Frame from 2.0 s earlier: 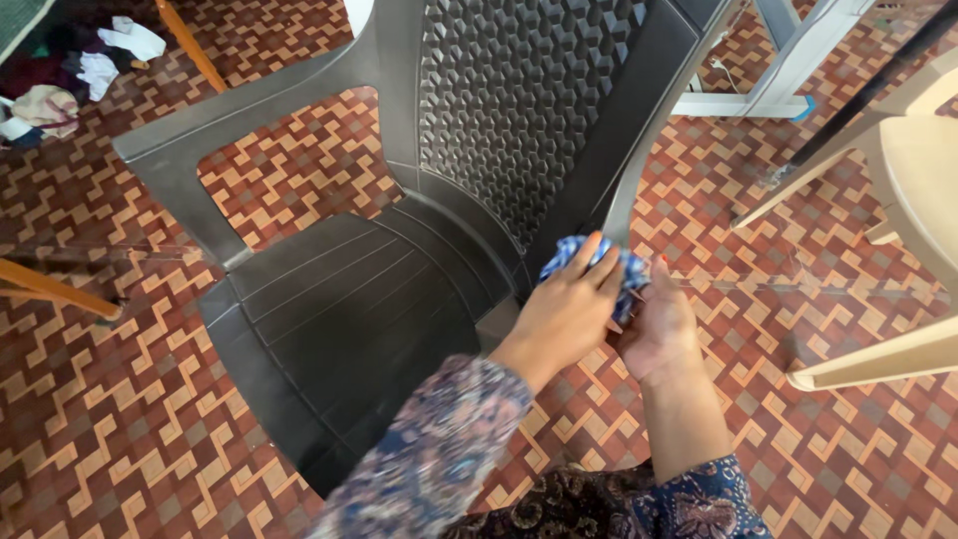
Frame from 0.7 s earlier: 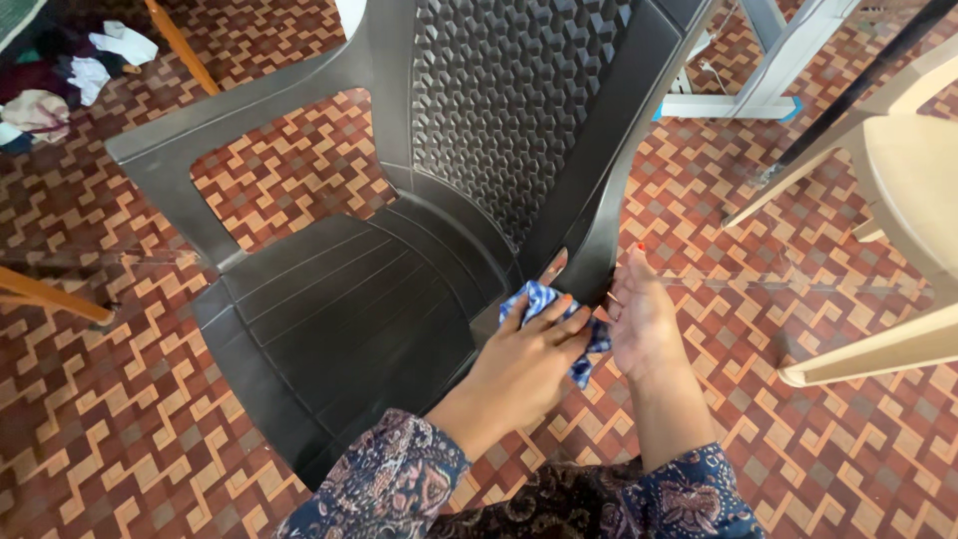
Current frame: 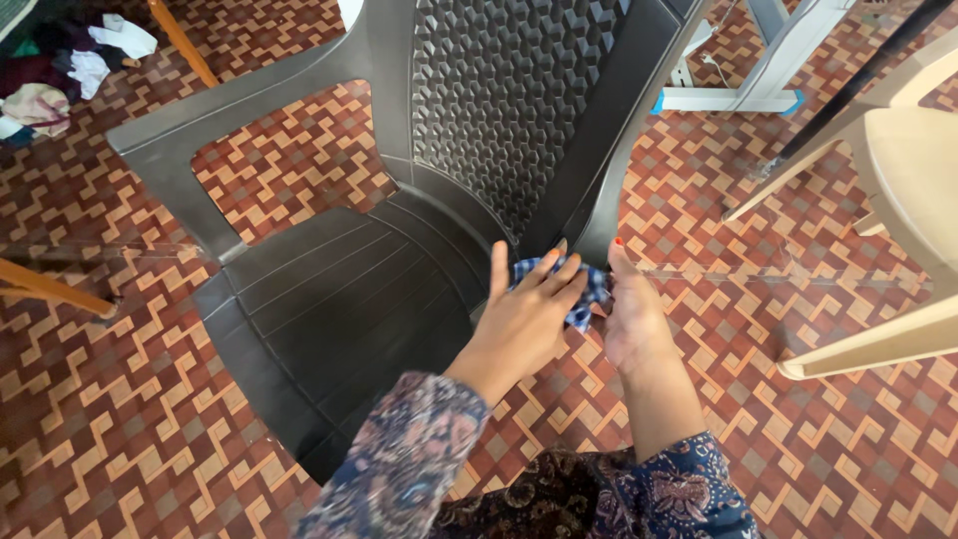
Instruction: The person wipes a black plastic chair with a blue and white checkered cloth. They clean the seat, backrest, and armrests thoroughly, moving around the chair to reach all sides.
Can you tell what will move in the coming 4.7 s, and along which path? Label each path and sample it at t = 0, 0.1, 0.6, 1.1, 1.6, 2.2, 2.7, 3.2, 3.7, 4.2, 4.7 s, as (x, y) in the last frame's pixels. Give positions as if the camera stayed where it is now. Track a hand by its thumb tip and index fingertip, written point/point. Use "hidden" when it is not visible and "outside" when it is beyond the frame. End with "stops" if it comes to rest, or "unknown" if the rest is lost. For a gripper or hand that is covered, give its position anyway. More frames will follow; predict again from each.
blue and white checkered cloth: (560, 287) (570, 284) (562, 300) (570, 304) (529, 329) (487, 349) (495, 348) (460, 343) (458, 333) (482, 351) (438, 323)
left hand: (555, 318)/(576, 278) (560, 313)/(580, 273) (557, 317)/(575, 280) (539, 328)/(564, 287) (518, 365)/(546, 322) (473, 386)/(509, 343) (491, 388)/(521, 347) (463, 378)/(493, 335) (457, 370)/(491, 328) (473, 385)/(510, 349) (443, 360)/(472, 319)
right hand: (620, 247)/(595, 261) (621, 246)/(594, 260) (617, 252)/(593, 265) (611, 270)/(567, 288) (601, 262)/(562, 278) (566, 289)/(548, 297) (577, 270)/(543, 282) (574, 281)/(533, 295) (558, 299)/(498, 333) (566, 278)/(522, 299) (563, 276)/(508, 296)

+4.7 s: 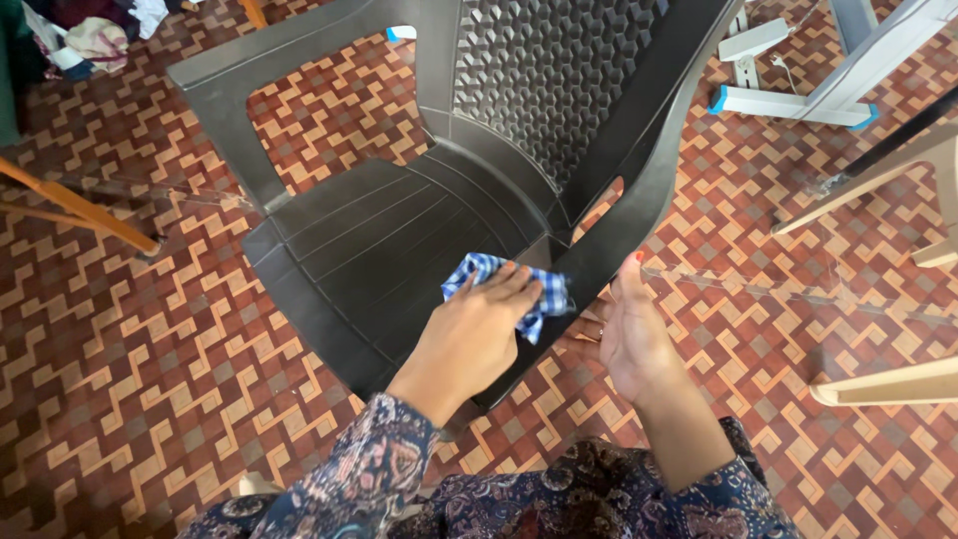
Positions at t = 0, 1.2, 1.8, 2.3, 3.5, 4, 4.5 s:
blue and white checkered cloth: (506, 292) (506, 374) (476, 385) (442, 361) (487, 374) (475, 339) (519, 343)
left hand: (508, 330)/(540, 292) (499, 422)/(535, 381) (465, 432)/(505, 394) (447, 410)/(481, 367) (471, 425)/(514, 390) (484, 376)/(520, 361) (502, 384)/(545, 360)
right hand: (636, 257)/(570, 274) (601, 316)/(541, 331) (596, 316)/(536, 333) (591, 314)/(528, 340) (597, 311)/(544, 325) (631, 285)/(573, 303) (635, 287)/(568, 313)

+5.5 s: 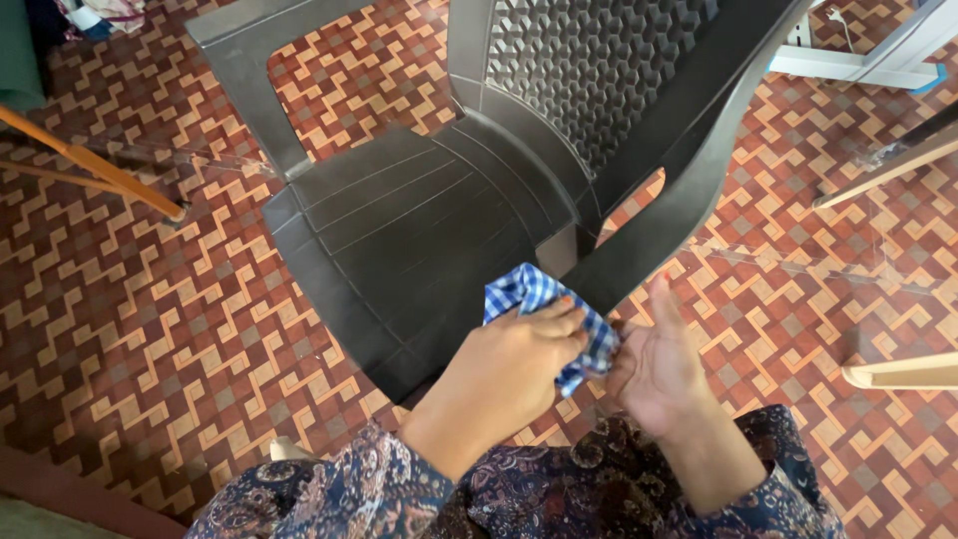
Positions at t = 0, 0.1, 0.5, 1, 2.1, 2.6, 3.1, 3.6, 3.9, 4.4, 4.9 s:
blue and white checkered cloth: (549, 319) (534, 309) (517, 299) (567, 317) (569, 283) (559, 283) (586, 310) (572, 312) (530, 312) (553, 302) (572, 312)
black plastic chair: (503, 160) (503, 160) (503, 160) (503, 160) (503, 160) (503, 160) (512, 169) (500, 174) (495, 176) (497, 180) (505, 190)
left hand: (537, 353)/(574, 333) (534, 343)/(565, 324) (526, 333)/(554, 307) (567, 362)/(592, 329) (581, 318)/(596, 293) (580, 318)/(594, 291) (608, 353)/(618, 314) (597, 376)/(603, 319) (551, 358)/(562, 306) (559, 343)/(579, 297) (572, 355)/(599, 324)
right hand: (666, 274)/(580, 319) (662, 286)/(576, 329) (675, 266)/(603, 283) (669, 266)/(599, 279) (676, 258)/(617, 265) (678, 257)/(621, 265) (705, 243)/(644, 242) (705, 244)/(636, 247) (668, 256)/(605, 268) (677, 278)/(603, 293) (693, 266)/(636, 260)

